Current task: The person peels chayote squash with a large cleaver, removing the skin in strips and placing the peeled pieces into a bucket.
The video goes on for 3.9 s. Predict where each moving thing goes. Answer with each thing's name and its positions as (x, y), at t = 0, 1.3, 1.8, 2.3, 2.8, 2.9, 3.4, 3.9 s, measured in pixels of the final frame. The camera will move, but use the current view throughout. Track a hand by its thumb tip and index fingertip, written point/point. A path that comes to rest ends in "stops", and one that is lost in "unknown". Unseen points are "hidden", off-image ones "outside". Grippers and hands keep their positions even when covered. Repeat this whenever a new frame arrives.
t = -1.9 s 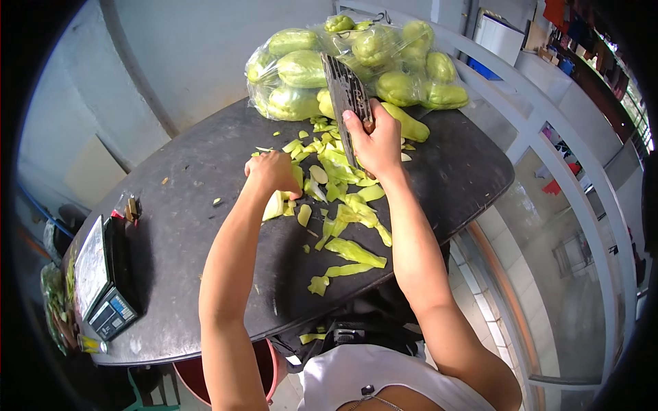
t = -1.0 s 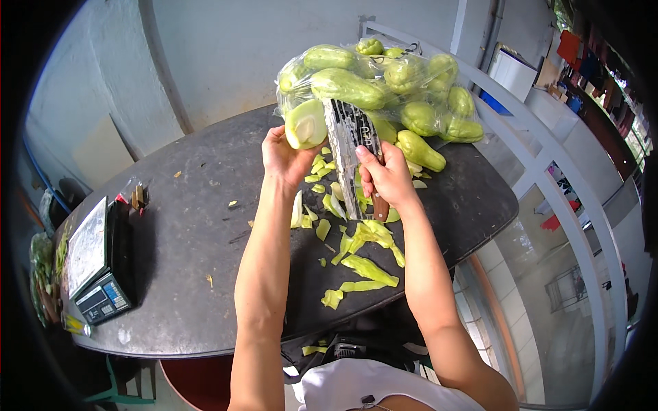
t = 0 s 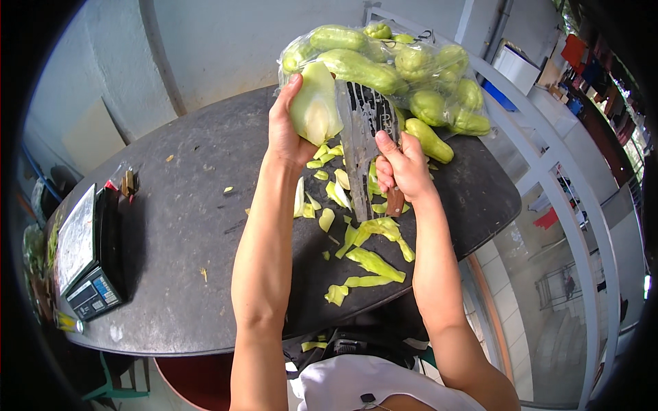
large cleaver with wooden handle: (368, 142) (382, 130) (380, 129) (374, 114) (306, 147) (305, 149) (307, 137) (306, 135)
peeled chayote half: (316, 104) (349, 117) (351, 118) (291, 100) (273, 100) (273, 100) (291, 98) (295, 100)
left hand: (292, 75)/(322, 71) (326, 81)/(352, 86) (337, 84)/(359, 85) (250, 85)/(277, 69) (230, 91)/(260, 78) (231, 89)/(262, 76) (249, 84)/(284, 74) (254, 85)/(290, 78)
right hand: (379, 131)/(381, 150) (394, 125)/(393, 147) (387, 126)/(388, 146) (376, 136)/(379, 142) (335, 174)/(335, 167) (335, 174)/(335, 167) (338, 168)/(341, 165) (334, 163)/(335, 158)

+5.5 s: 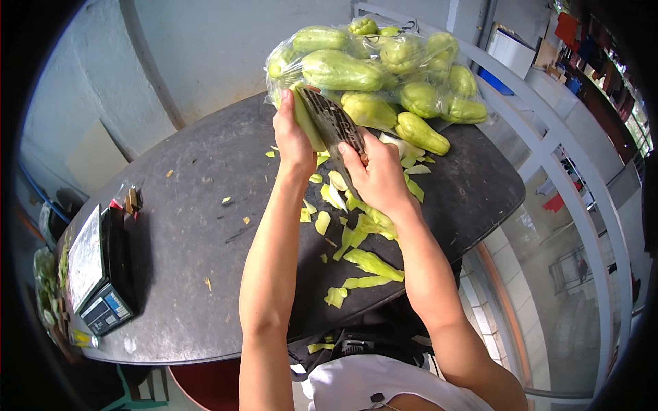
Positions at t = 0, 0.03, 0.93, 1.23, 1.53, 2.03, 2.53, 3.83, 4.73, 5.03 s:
large cleaver with wooden handle: (334, 128) (335, 127) (407, 109) (375, 129) (362, 126) (403, 105) (446, 101) (468, 107) (462, 106) (477, 109)
peeled chayote half: (307, 119) (309, 119) (237, 191) (201, 369) (247, 376) hidden hidden hidden hidden hidden
pale chayote wedge: (290, 204) (290, 204) (290, 204) (290, 204) (290, 204) (290, 204) (290, 204) (290, 204) (288, 190) (294, 178)
pile of green chayote peels: (358, 214) (358, 214) (358, 214) (358, 214) (358, 214) (358, 214) (358, 214) (358, 159) (354, 157) (362, 153)
left hand: (282, 91)/(312, 90) (283, 91)/(312, 91) (215, 161)/(249, 168) (174, 364)/(209, 346) (235, 363)/(247, 365) (266, 372)/(274, 369) (326, 294)/(334, 256) (351, 268)/(341, 201) (303, 227)/(271, 191) (342, 153)/(308, 130)
right hand: (343, 146)/(347, 143) (344, 146)/(348, 144) (405, 117)/(408, 125) (379, 133)/(385, 140) (367, 133)/(374, 140) (408, 113)/(414, 120) (447, 109)/(447, 118) (469, 113)/(468, 122) (466, 113)/(465, 124) (478, 114)/(476, 122)

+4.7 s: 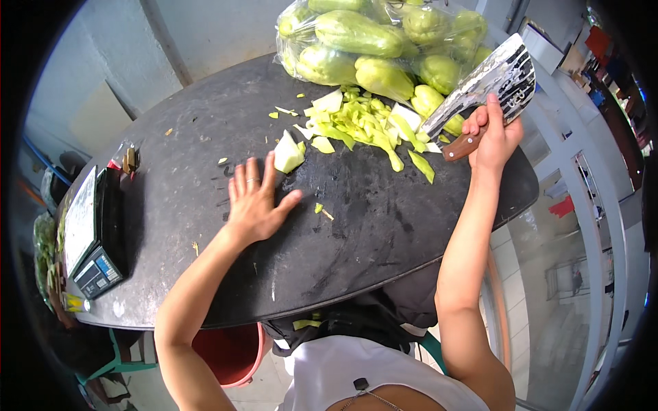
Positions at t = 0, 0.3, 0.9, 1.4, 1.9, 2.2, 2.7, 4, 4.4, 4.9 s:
large cleaver with wooden handle: (488, 85) (503, 92) (544, 136) (537, 124) (364, 117) (345, 152) (336, 154) (386, 96) (387, 105) (335, 134)
whole green chayote: (433, 107) (433, 107) (442, 107) (434, 90) (309, 139) (299, 131) (302, 128) (318, 131) (333, 124) (316, 114)
pale chayote wedge: (287, 153) (294, 141) (309, 119) (309, 119) hidden hidden hidden hidden hidden hidden
left hand: (299, 195)/(269, 154) (350, 119)/(316, 92) (440, 134)/(458, 116) (429, 76)/(421, 66) (336, 129)/(311, 104) (336, 146)/(323, 114) (334, 145)/(319, 114) (301, 92)/(314, 108) (357, 119)/(334, 97) (341, 128)/(323, 89)
right hand: (492, 94)/(489, 106) (503, 98)/(501, 106) (547, 138)/(545, 138) (536, 126)/(534, 131) (390, 141)/(398, 134) (375, 157)/(372, 155) (369, 160)/(368, 156) (407, 120)/(414, 115) (410, 127)/(418, 126) (363, 142)/(362, 139)

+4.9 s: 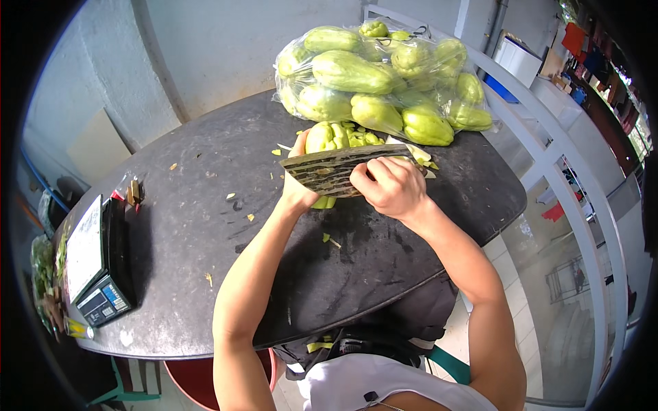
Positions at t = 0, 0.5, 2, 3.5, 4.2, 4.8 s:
large cleaver with wooden handle: (339, 170) (380, 127) (378, 136) (381, 152) (373, 146) (376, 141)
whole green chayote: (326, 154) (342, 157) (328, 172) hidden (322, 191) (339, 168)
left hand: (343, 164)/(325, 129) (365, 172)/(347, 127) (350, 175)/(321, 146) (342, 171)/(359, 153) (332, 166)/(315, 154) (350, 192)/(326, 146)
right hand: (364, 175)/(363, 173) (393, 138)/(396, 135) (395, 152)/(397, 142) (393, 166)/(390, 155) (394, 166)/(394, 151) (394, 160)/(399, 149)

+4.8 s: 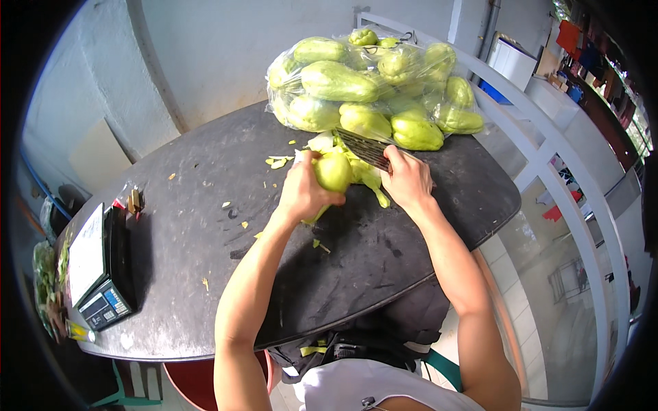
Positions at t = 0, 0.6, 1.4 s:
large cleaver with wooden handle: (366, 149) (363, 152) (337, 186)
whole green chayote: (330, 177) (315, 166) (322, 160)
left hand: (341, 199)/(317, 155) (335, 181)/(302, 153) (348, 177)/(307, 147)
right hand: (384, 167)/(388, 156) (380, 168)/(386, 160) (354, 190)/(349, 182)

